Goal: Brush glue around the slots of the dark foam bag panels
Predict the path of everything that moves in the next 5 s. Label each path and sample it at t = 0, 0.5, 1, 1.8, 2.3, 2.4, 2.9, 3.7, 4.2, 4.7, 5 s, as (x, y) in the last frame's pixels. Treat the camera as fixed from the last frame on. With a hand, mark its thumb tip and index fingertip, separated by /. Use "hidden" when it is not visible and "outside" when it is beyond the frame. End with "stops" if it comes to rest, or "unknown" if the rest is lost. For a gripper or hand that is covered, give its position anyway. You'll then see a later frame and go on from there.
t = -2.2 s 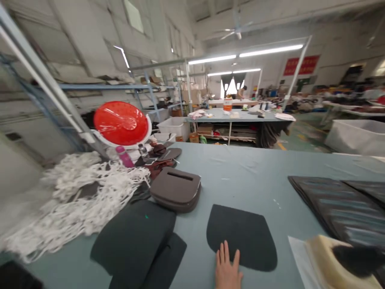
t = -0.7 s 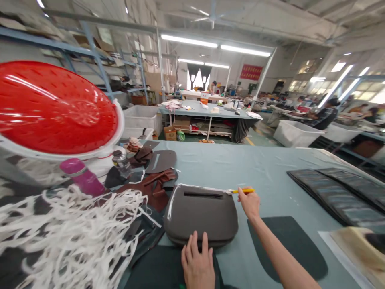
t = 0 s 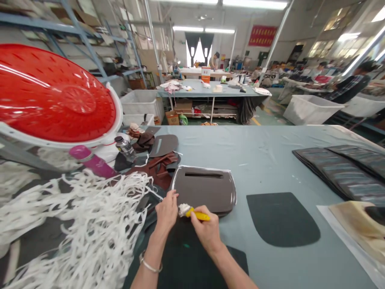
yellow-handled glue brush: (194, 213) (189, 179) (194, 174) (249, 190) (246, 191) (259, 193) (342, 224) (322, 206) stops
slotted dark foam panel: (205, 190) (205, 190) (205, 190) (198, 191) (219, 194) (228, 209) (274, 225) (277, 219) (281, 220) stops
left hand: (173, 194)/(175, 190) (187, 198)/(189, 190) (189, 196)/(189, 189) (237, 184)/(230, 183) (243, 197)/(237, 190) (260, 209)/(247, 190) (261, 214)/(256, 211) (261, 214)/(255, 215) (260, 216)/(256, 215) stops
right hand: (195, 214)/(195, 216) (188, 178)/(188, 179) (196, 172)/(194, 174) (244, 189)/(240, 185) (239, 192)/(237, 193) (252, 192)/(250, 192) (324, 219)/(328, 223) (314, 211)/(314, 209) stops

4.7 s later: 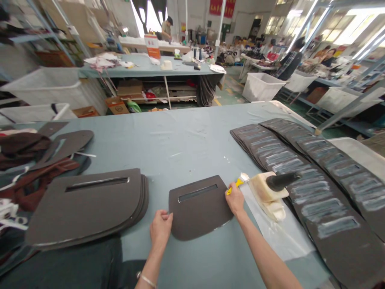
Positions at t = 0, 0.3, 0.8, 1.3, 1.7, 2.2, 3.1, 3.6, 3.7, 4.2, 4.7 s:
yellow-handled glue brush: (237, 185) (237, 184) (235, 183) (226, 195) (143, 276) (213, 228) (237, 188) (164, 187) (108, 197) (24, 182) (121, 202)
slotted dark foam panel: (200, 207) (201, 207) (201, 203) (196, 179) stops
dark green fabric piece: (66, 267) (66, 267) (66, 267) outside outside (178, 279) (202, 212) (173, 218) stops
left hand: (171, 213)/(168, 213) (171, 213)/(168, 213) (168, 210)/(165, 206) outside outside/(121, 288) outside/(160, 272) (174, 198)/(172, 194) (94, 225)/(85, 215) (82, 233)/(75, 220) (81, 236)/(75, 224) (69, 240)/(71, 226)
right hand: (229, 191)/(230, 188) (229, 191)/(230, 188) (227, 188)/(229, 186) (216, 200)/(218, 195) outside (205, 246)/(207, 244) (229, 195)/(229, 193) (155, 190)/(162, 182) (94, 201)/(108, 193) (6, 185)/(21, 183) (120, 197)/(128, 201)

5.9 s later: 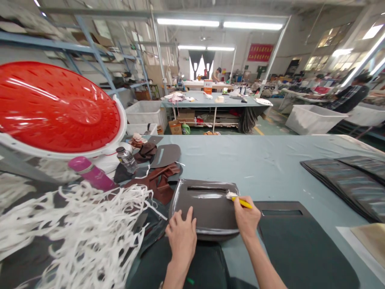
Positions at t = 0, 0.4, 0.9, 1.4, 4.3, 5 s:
yellow-handled glue brush: (239, 201) (211, 180) (244, 195) (221, 193) outside outside
slotted dark foam panel: (208, 207) (208, 207) (208, 207) (208, 207) outside outside
left hand: (191, 218)/(191, 207) (191, 219)/(191, 207) (192, 218)/(192, 208) (207, 215)/(207, 210) (272, 220)/(272, 224) (339, 281)/(311, 254)
right hand: (234, 197)/(234, 199) (207, 178)/(206, 180) (243, 192)/(242, 195) (221, 190)/(218, 193) outside outside

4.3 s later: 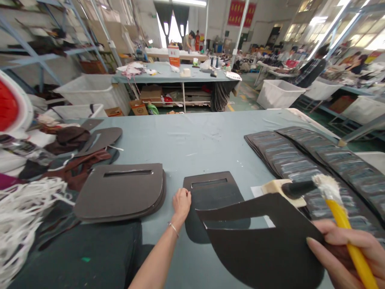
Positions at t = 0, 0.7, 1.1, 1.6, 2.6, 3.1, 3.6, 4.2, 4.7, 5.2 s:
yellow-handled glue brush: (344, 227) (319, 218) (265, 209) (255, 200) (254, 200) (254, 199) (252, 196) stops
slotted dark foam panel: (265, 245) (249, 237) (216, 223) (214, 214) stops
left hand: (189, 192)/(189, 195) (200, 235)/(200, 216) (193, 220)/(184, 217) (191, 213)/(183, 208) (188, 213)/(186, 206) (188, 212)/(186, 205) (187, 213)/(186, 205) (188, 213)/(185, 203) (186, 210)/(181, 203) (187, 210)/(184, 202)
right hand: (310, 246)/(325, 239) (298, 225)/(312, 224) (254, 211)/(254, 214) (247, 202)/(246, 203) stops

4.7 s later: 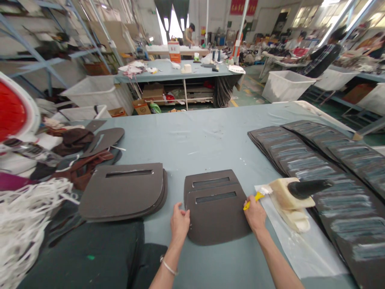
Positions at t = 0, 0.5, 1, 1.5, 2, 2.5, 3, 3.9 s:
yellow-handled glue brush: (257, 197) (254, 196) (250, 185) (242, 172) (237, 157) (231, 195) (210, 236) outside
slotted dark foam panel: (218, 213) (217, 213) (219, 214) (213, 196) (208, 175) (209, 180) stops
dark green fabric piece: (87, 255) (87, 255) (87, 255) (87, 255) (87, 255) (87, 255) outside outside
left hand: (187, 210)/(181, 203) (187, 210)/(184, 202) (188, 200)/(182, 197) (186, 183)/(181, 178) (186, 170)/(181, 167) outside outside outside/(110, 262)
right hand: (247, 201)/(249, 202) (247, 202)/(247, 202) (240, 191)/(242, 189) (233, 178)/(235, 176) (231, 164)/(230, 162) (221, 204)/(222, 204) (197, 252)/(205, 249) outside

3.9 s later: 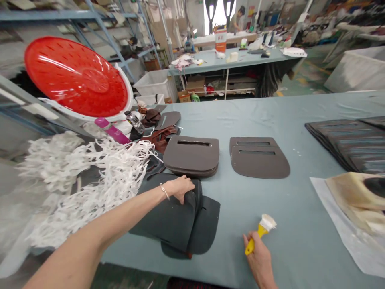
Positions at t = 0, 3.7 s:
yellow-handled glue brush: (259, 234) (321, 197)
dark green fabric piece: (165, 210) (264, 199)
right hand: (245, 237)/(248, 241) (302, 196)/(305, 197)

